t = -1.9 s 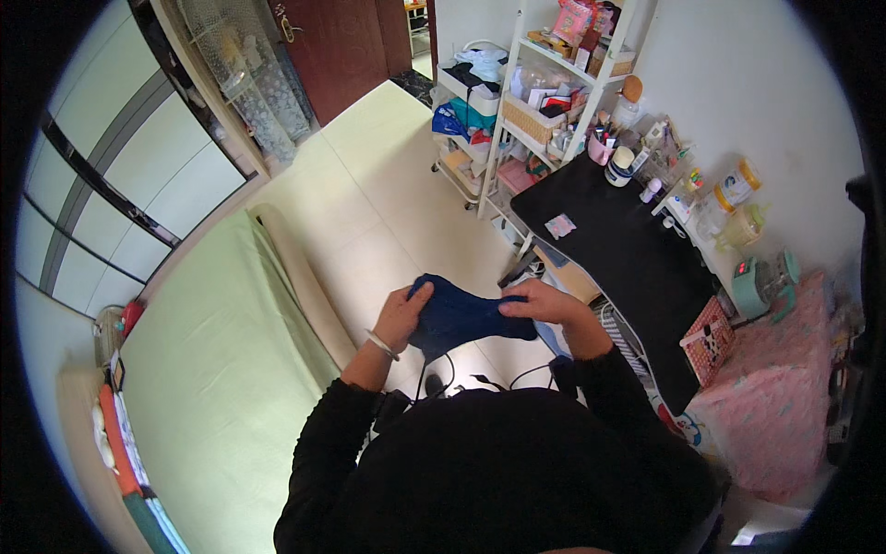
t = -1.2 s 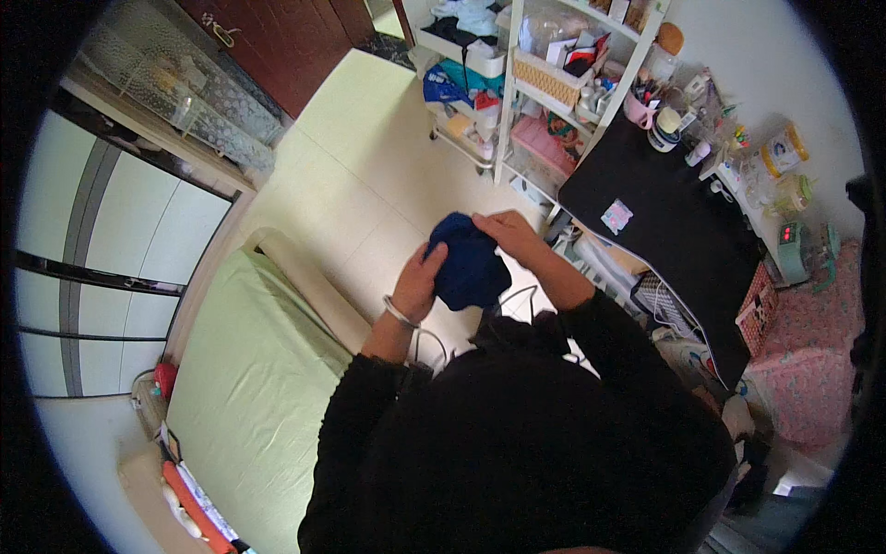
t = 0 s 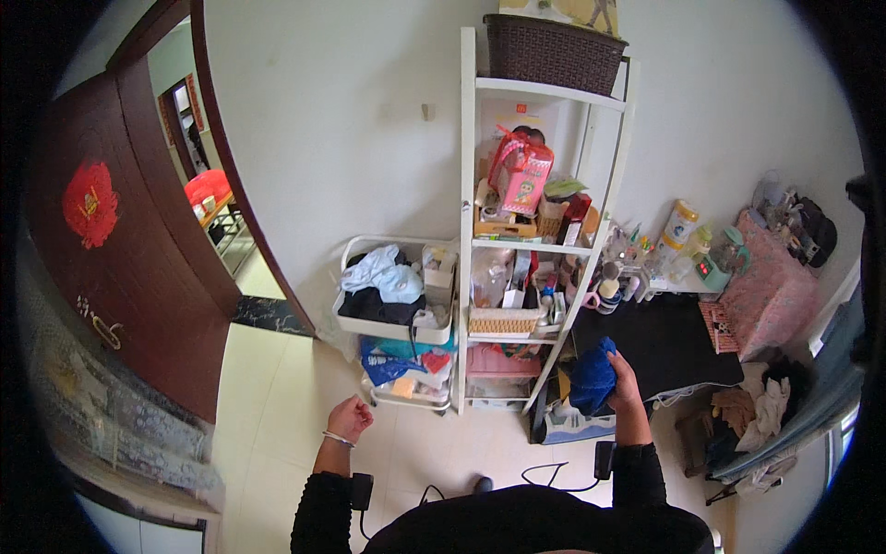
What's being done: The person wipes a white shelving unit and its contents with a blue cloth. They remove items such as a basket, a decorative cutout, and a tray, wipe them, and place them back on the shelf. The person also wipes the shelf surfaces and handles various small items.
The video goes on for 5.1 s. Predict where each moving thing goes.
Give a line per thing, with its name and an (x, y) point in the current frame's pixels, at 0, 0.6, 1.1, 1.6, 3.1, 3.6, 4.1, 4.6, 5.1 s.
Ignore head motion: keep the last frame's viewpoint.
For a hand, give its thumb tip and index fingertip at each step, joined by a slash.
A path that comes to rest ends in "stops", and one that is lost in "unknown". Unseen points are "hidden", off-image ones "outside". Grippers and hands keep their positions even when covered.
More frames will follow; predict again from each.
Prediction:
blue cloth: (592, 378) (626, 288) (678, 113) (656, 60) hidden (681, 378) (683, 380) (737, 410) (707, 401)
wedding photo: (568, 14) (568, 14) (568, 14) outside hidden (645, 323) (681, 350) (676, 389) (682, 406)
left hand: (354, 393)/(358, 402) (375, 235)/(394, 244) outside/(461, 1) outside unknown
right hand: (608, 355)/(599, 346) (638, 259)/(629, 244) (664, 81)/(660, 69) (635, 25)/(635, 31) unknown

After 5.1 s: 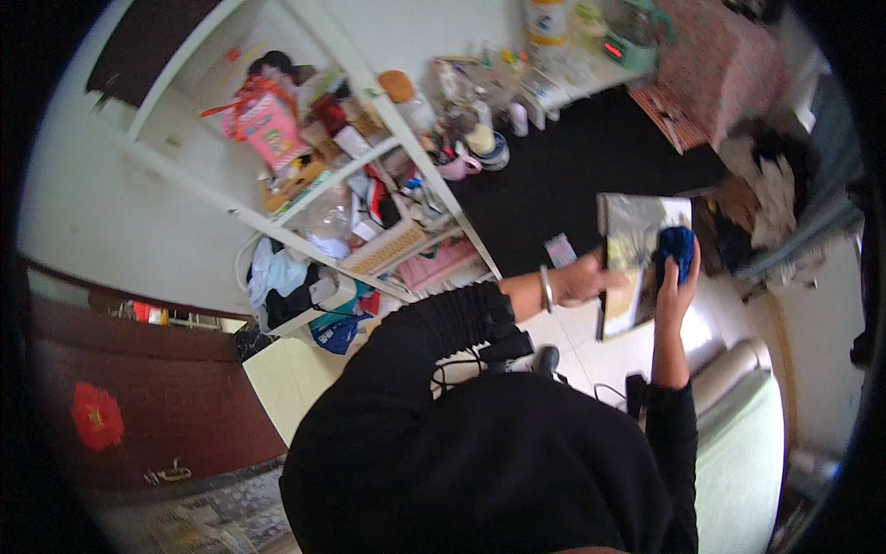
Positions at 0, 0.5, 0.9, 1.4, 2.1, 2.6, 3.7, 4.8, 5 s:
blue cloth: (674, 253) (650, 223) (629, 179) (587, 167) (525, 255) (685, 207) (699, 252) (675, 144) (688, 153)
wedding photo: (641, 260) (596, 268) (569, 262) (543, 217) (548, 175) (539, 238) (612, 121) (615, 114) (615, 114)
left hand: (625, 284)/(638, 259) (585, 303)/(604, 262) (559, 298)/(573, 254) (516, 259)/(530, 224) (486, 212)/(516, 210) (481, 258)/(501, 239) (608, 144)/(603, 133) (583, 125)/(562, 116) (556, 121)/(548, 116)
right hand: (665, 257)/(687, 233) (649, 217)/(668, 202) (621, 182)/(645, 166) (571, 187)/(602, 161) (517, 280)/(517, 248) (659, 207)/(683, 195) (696, 259)/(693, 246) (657, 156)/(677, 138) (647, 153)/(666, 129)

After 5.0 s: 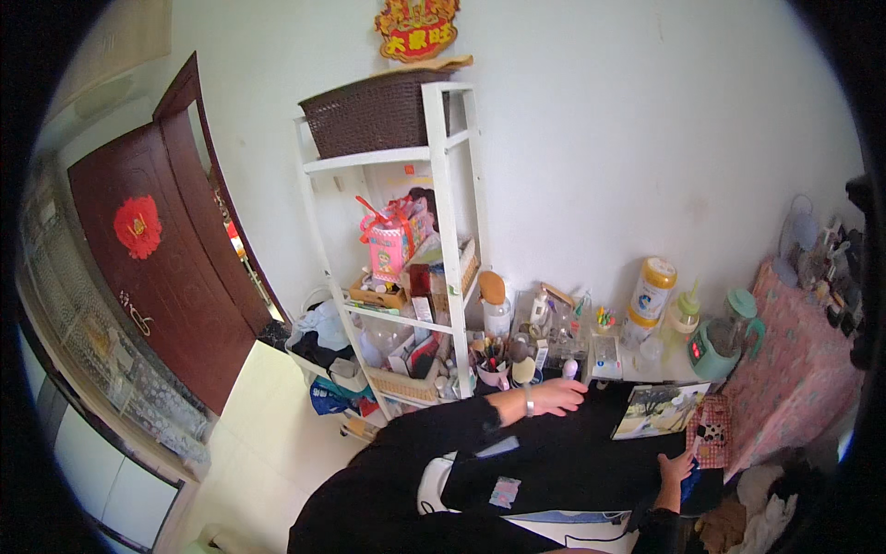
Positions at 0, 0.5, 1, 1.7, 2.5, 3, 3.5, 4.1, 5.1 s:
red and gold cartoon cutout with white backing box: (418, 28) (418, 28) (418, 28) (413, 20) (420, 13) outside (536, 226) (539, 484) (526, 470)
left hand: (582, 398)/(585, 388) (354, 215)/(365, 207) (322, 100)/(323, 93) (329, 100)/(329, 92) (332, 102)/(332, 93) (331, 98)/(327, 83) (345, 251)/(401, 215) (492, 460)/(499, 473) (470, 469)/(478, 456)
right hand: (661, 459)/(695, 445) (739, 404)/(756, 388) (527, 46)/(539, 49) (455, 35)/(482, 38) (464, 24)/(474, 26) outside (734, 227)/(740, 220) (512, 524)/(510, 522) (677, 473)/(695, 473)

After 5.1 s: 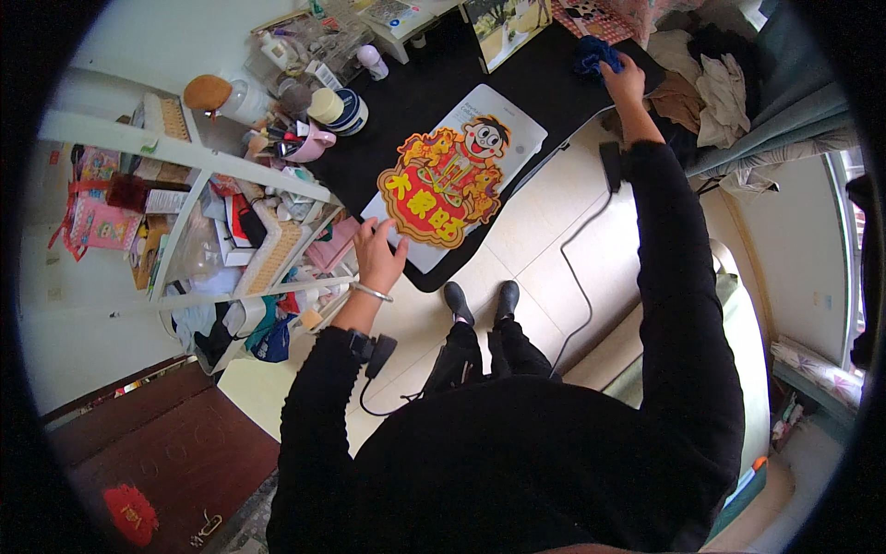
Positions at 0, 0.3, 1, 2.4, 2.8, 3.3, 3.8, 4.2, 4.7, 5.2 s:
blue cloth: (597, 57) (600, 63) (507, 125) (550, 79) (539, 133) (525, 133) (447, 177) (434, 229) (559, 263) (593, 165)
red and gold cartoon cutout with white backing box: (447, 180) (451, 176) (449, 185) (456, 181) (468, 198) (471, 195) (476, 198) (469, 188) (474, 192) (506, 137)
left hand: (404, 240)/(393, 221) (436, 232)/(416, 200) (444, 236)/(419, 191) (433, 250)/(387, 202) (436, 249)/(399, 194) (438, 241)/(395, 196) (419, 227)/(386, 214) (423, 232)/(380, 213) (393, 205)/(387, 198) (425, 162)/(430, 163)
right hand: (595, 61)/(614, 53) (579, 65)/(587, 54) (501, 122)/(504, 99) (537, 96)/(535, 72) (543, 142)/(530, 121) (543, 145)/(532, 118) (470, 173)/(467, 142) (438, 228)/(414, 213) (558, 249)/(537, 240) (610, 155)/(587, 134)

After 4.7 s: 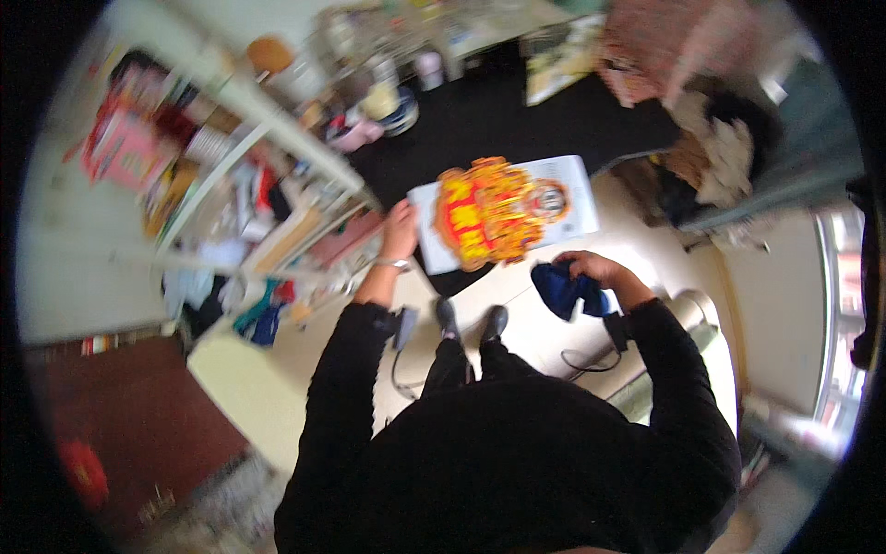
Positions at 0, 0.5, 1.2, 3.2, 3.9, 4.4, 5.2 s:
blue cloth: (568, 288) (610, 205) (516, 177) (420, 202) (420, 202) (472, 234) (583, 251)
red and gold cartoon cutout with white backing box: (498, 212) (537, 168) (579, 123) stops
brown woven lidded basket: hidden hidden hidden hidden outside (468, 119) (465, 180)
round tan paper craft with flowers: hidden hidden hidden hidden outside (520, 63) (492, 146)
left hand: (421, 210)/(414, 203) (458, 175)/(460, 178) unknown
right hand: (569, 276)/(549, 265) (626, 198)/(608, 177) (526, 165)/(506, 139) unknown

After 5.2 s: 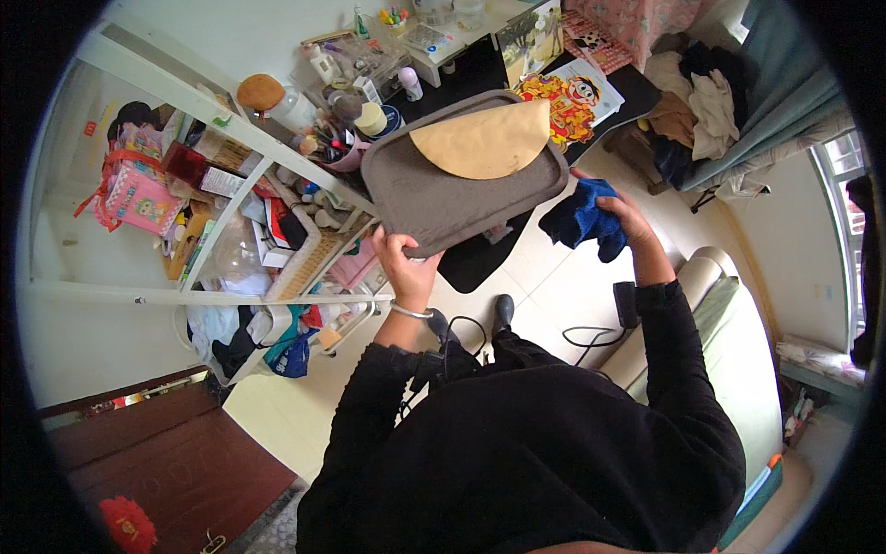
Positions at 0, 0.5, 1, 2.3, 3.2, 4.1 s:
blue cloth: (587, 219) (555, 221) (581, 231) (508, 119) stops
round tan paper craft with flowers: (483, 140) (463, 138) (452, 105) (426, 105) (419, 164) (479, 95)
left hand: (443, 246)/(411, 243) (446, 248)/(398, 222) (409, 125)/(399, 133) (361, 130)/(371, 123) (355, 171)/(377, 162) (403, 109)/(437, 89)
right hand: (602, 202)/(577, 176) (566, 208)/(540, 183) (605, 219)/(569, 188) (485, 125)/(470, 106) (474, 178)/(488, 146) (526, 44)/(517, 61)

